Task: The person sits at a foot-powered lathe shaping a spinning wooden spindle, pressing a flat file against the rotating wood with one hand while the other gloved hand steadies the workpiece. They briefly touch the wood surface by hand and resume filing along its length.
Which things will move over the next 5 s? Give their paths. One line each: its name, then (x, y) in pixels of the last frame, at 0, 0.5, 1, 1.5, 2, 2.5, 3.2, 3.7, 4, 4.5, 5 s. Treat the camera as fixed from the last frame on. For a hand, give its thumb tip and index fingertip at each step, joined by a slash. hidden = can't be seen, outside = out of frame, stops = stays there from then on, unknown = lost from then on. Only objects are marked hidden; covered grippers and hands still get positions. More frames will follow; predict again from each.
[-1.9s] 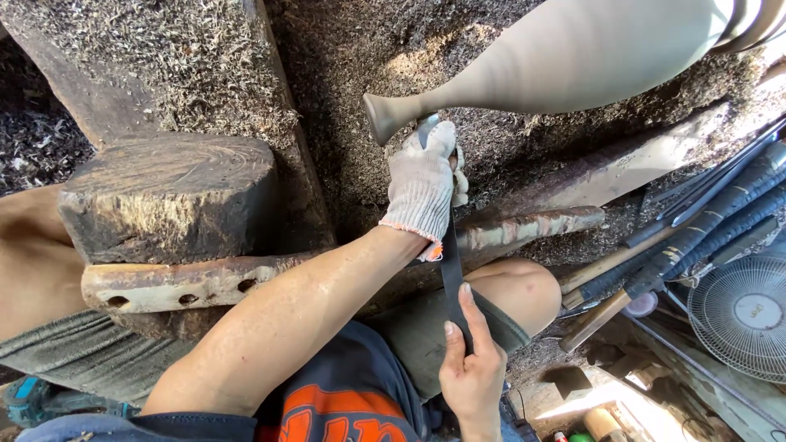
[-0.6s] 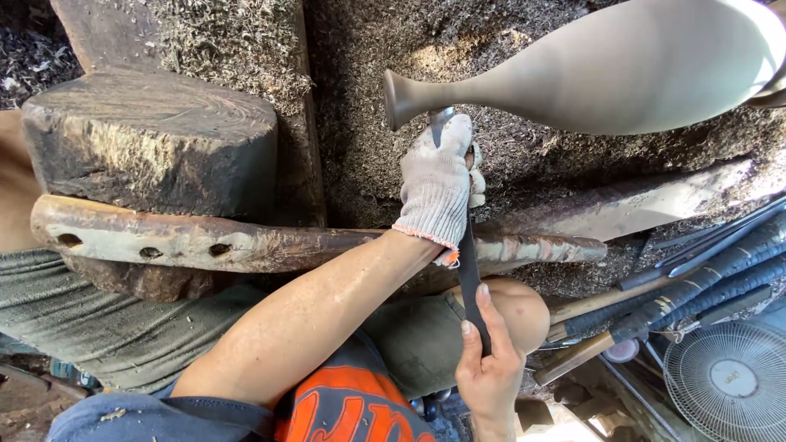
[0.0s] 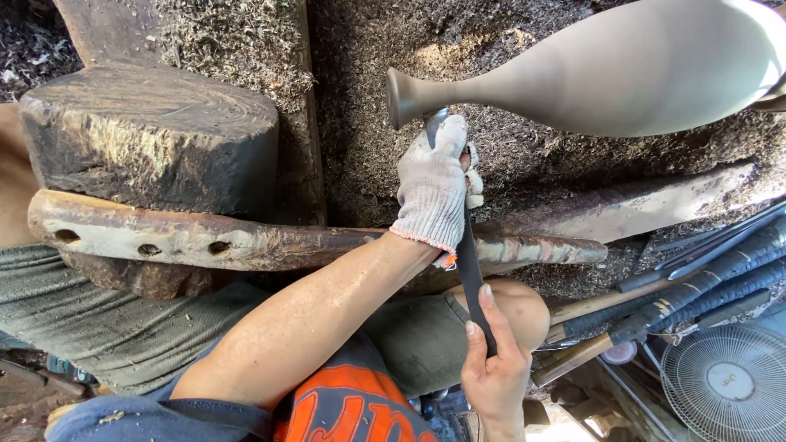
flat metal file: (465, 236) (469, 233) (472, 234) (475, 232) (490, 223) (489, 205) (490, 209) (496, 212) (499, 215) (497, 221) (500, 224)
left hand: (460, 120)/(464, 143) (466, 117)/(472, 137) (480, 120)/(483, 139) (491, 118)/(494, 140) (493, 133)/(493, 148) (468, 119)/(472, 131) (484, 120)/(483, 135) (498, 126)/(495, 142) (504, 129)/(501, 147) (514, 134)/(511, 152) (530, 142)/(527, 162)
right hand: (472, 326)/(486, 290) (473, 323)/(488, 289) (468, 324)/(484, 293) (466, 322)/(484, 290) (500, 315)/(510, 282) (523, 278)/(522, 249) (512, 289)/(515, 259) (509, 294)/(514, 264) (506, 298)/(513, 268) (495, 305)/(504, 276) (486, 310)/(498, 283)

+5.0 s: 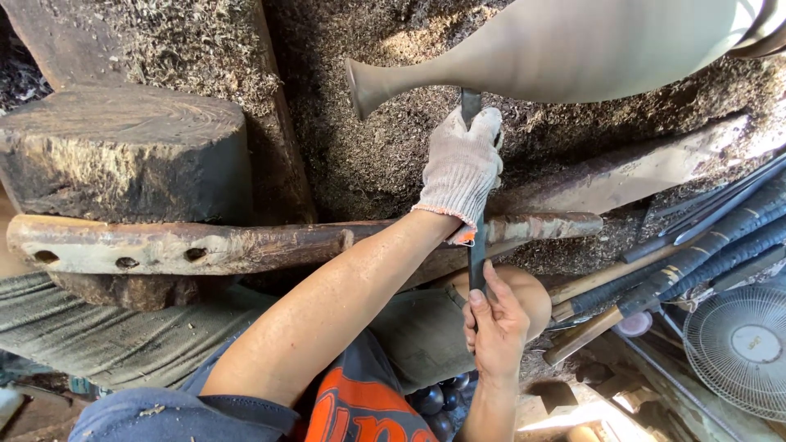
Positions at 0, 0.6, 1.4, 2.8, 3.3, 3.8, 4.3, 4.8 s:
flat metal file: (475, 203) (472, 196) (477, 192) (482, 208) (497, 224) (464, 285) (433, 290) (392, 276)
wooden tool-rest bar with holes: (301, 243) (301, 243) (301, 243) (301, 243) (301, 243) (301, 243) (301, 243) (358, 228)
left hand: (493, 113)/(493, 135) (463, 100)/(466, 117) (475, 97)/(474, 118) (527, 113)/(519, 132) (552, 137)/(539, 142) (430, 104)/(420, 92) (423, 223)/(423, 91) (397, 248)/(401, 180)
right hand: (473, 293)/(483, 264) (492, 281)/(499, 251) (487, 281)/(495, 252) (456, 288)/(476, 265) (462, 301)/(488, 283) (440, 377)/(462, 343) (413, 388)/(436, 350) (390, 378)/(408, 339)

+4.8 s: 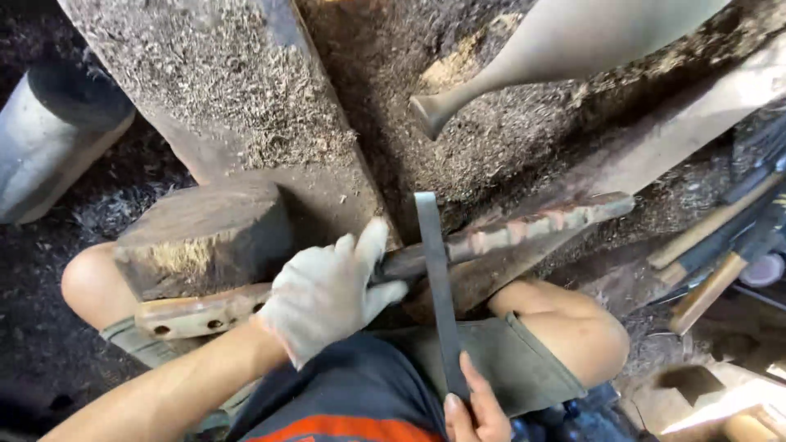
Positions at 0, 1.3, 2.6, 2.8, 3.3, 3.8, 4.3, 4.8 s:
flat metal file: (441, 301) (420, 246) (410, 247) (411, 248) (427, 250) (434, 249) (417, 246) (417, 247)
left hand: (399, 282)/(393, 225) (440, 150)/(448, 152) (431, 153)/(437, 148) (431, 153)/(438, 148) (443, 157)/(449, 158) (447, 157)/(452, 164) (432, 151)/(437, 140) (434, 151)/(440, 139)
right hand: (454, 399)/(466, 359) (400, 353)/(429, 313) (395, 359)/(412, 313) (395, 357)/(414, 312) (413, 359)/(435, 316) (419, 359)/(444, 317) (405, 360)/(420, 314) (410, 359)/(420, 312)

